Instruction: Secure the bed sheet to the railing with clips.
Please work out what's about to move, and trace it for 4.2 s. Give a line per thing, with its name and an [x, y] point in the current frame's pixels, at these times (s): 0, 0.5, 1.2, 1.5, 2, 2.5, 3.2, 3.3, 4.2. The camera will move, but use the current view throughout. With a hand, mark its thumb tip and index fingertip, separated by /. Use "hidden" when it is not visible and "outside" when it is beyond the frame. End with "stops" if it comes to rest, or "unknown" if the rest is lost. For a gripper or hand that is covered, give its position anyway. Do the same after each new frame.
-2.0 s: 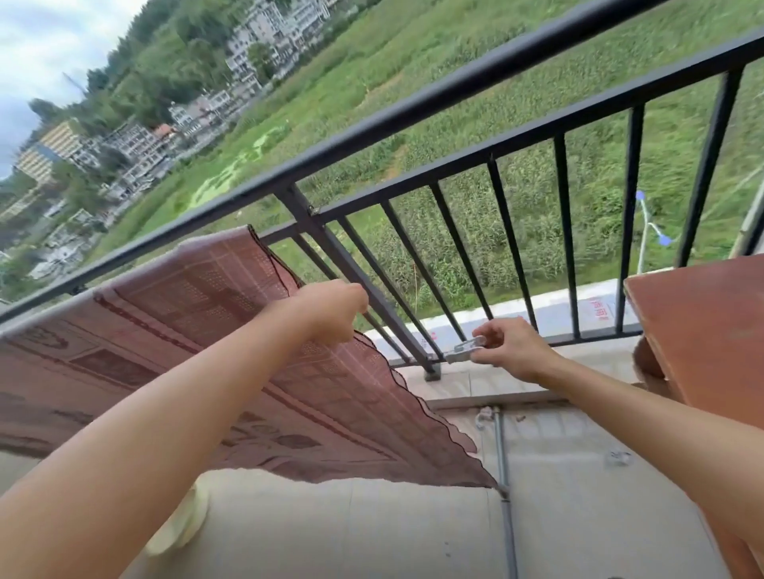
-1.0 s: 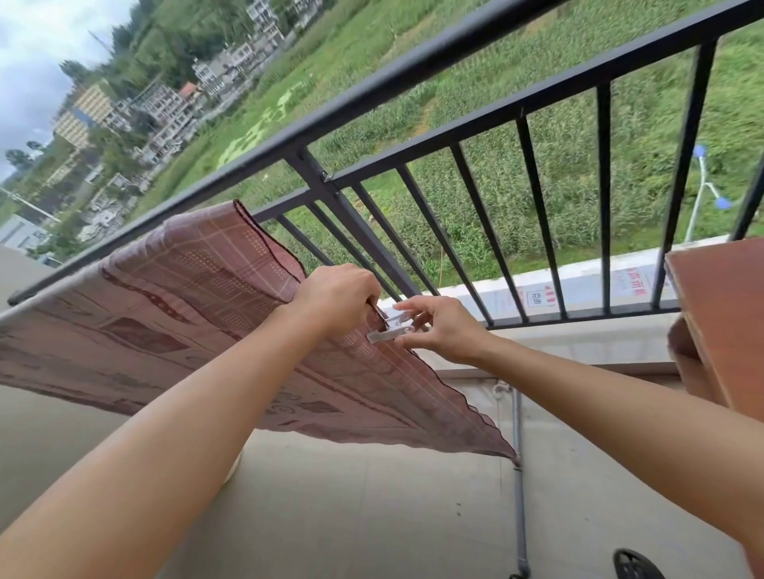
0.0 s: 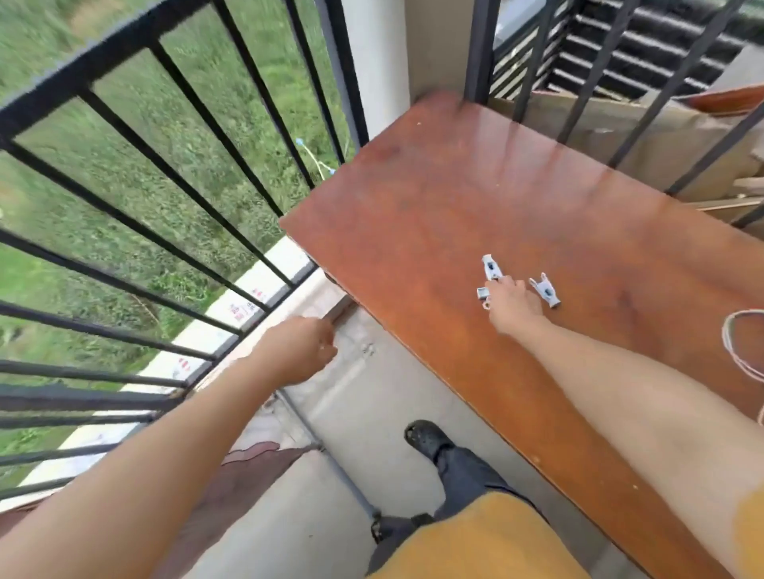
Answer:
pink patterned bed sheet: [221, 501] [221, 501] outside outside outside outside outside stops
pale grey plastic clip: [488, 304] [489, 318] [273, 438] [259, 442] [186, 455] [167, 481] [169, 476] [169, 476] hidden
pale grey plastic clip: [546, 289] [546, 289] [546, 289] [546, 289] [546, 289] [546, 289] [546, 289] [546, 289] [558, 309]
pale grey plastic clip: [485, 291] [485, 291] [485, 291] [485, 291] [485, 291] [485, 291] [485, 291] [485, 291] [510, 284]
left hand: [333, 344]/[329, 346] [295, 379]/[290, 382] [96, 502]/[111, 495] [130, 493]/[129, 482] [152, 474]/[161, 467] [169, 469]/[169, 464] [268, 425]/[270, 411] [303, 414]/[301, 396] [490, 293]/[499, 282]
right hand: [499, 304]/[492, 289] [493, 321]/[496, 315] [288, 438]/[289, 401] [298, 441]/[293, 437] [217, 456]/[226, 442] [197, 476]/[198, 460] [377, 387]/[376, 367] [422, 355]/[423, 339] [552, 312]/[552, 306]

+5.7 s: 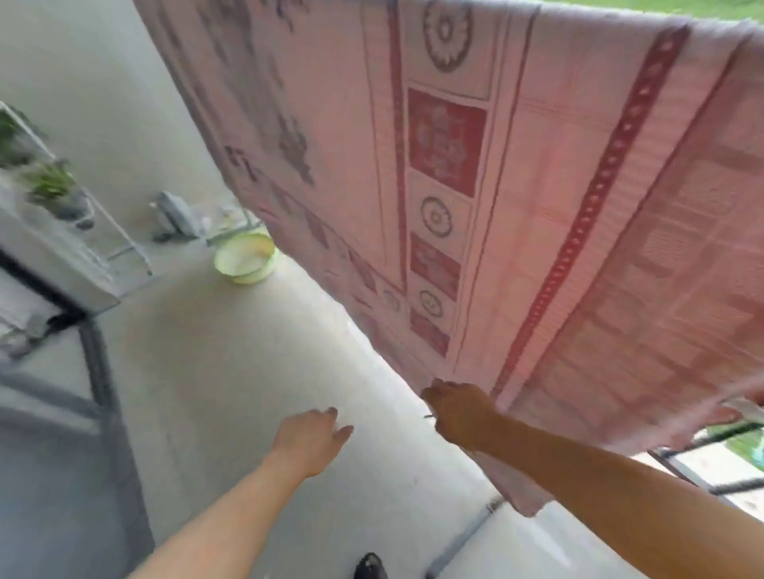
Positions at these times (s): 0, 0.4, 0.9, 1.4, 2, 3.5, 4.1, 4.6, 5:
pink patterned bed sheet: [477, 203] [477, 203] [477, 203] [477, 203] [477, 203] outside outside [130, 2] [133, 5]
pale grey plastic clip: [431, 414] [282, 326] [183, 236] [139, 160] [106, 114] outside outside outside outside
pale grey plastic clip: hidden hidden hidden [67, 167] [34, 113] outside outside outside outside
left hand: [349, 425]/[331, 422] [208, 356]/[205, 363] [112, 255]/[108, 262] [75, 174]/[73, 183] [42, 119]/[46, 128] outside outside outside outside
right hand: [449, 438]/[437, 411] [296, 324]/[282, 314] [195, 235]/[185, 230] [147, 158]/[138, 157] [110, 114]/[108, 111] outside outside outside outside

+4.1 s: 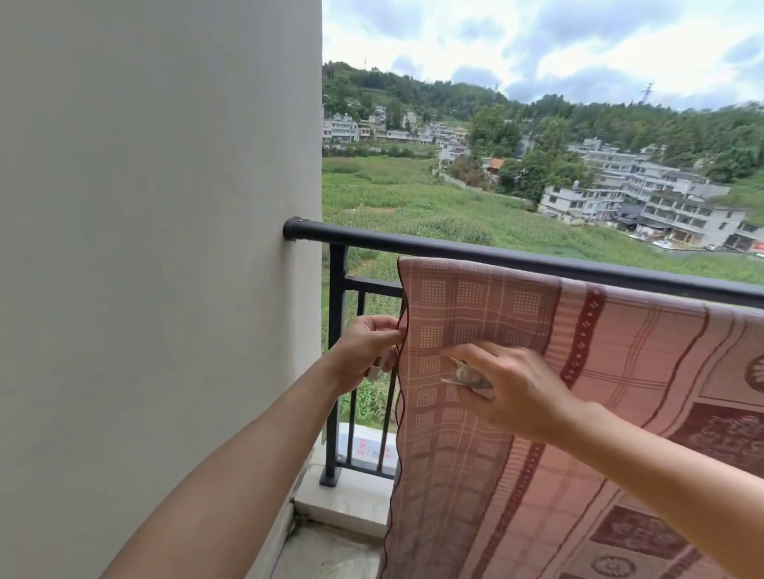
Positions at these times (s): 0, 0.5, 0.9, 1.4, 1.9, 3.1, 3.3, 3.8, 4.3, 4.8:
pink patterned bed sheet: [585, 442] [563, 453] [545, 451] [536, 428] [508, 437] [522, 428] [522, 428] [520, 408] [502, 394] [491, 404]
pale grey plastic clip: [467, 377] [448, 361] [429, 350] [397, 322] [371, 329] [388, 335] stops
pale grey plastic clip: [376, 369] [384, 383] [375, 391] hidden hidden [344, 473] [369, 497] [462, 511] [448, 508] [339, 469]
left hand: [414, 335]/[418, 340] [417, 369]/[411, 358] [412, 374]/[405, 356] [394, 349]/[394, 356] [391, 353]/[390, 363] [340, 477]/[332, 475] [367, 520]/[363, 508] [395, 492]/[392, 462] [373, 469]/[374, 475] [379, 490]/[380, 502]
right hand: [453, 385]/[441, 350] [438, 372]/[424, 334] [411, 358]/[403, 320] [380, 332]/[370, 301] [355, 326]/[347, 312] [357, 463]/[369, 468] [376, 484]/[382, 498] [463, 496]/[484, 513] [445, 501]/[463, 505] [334, 467]/[335, 451]

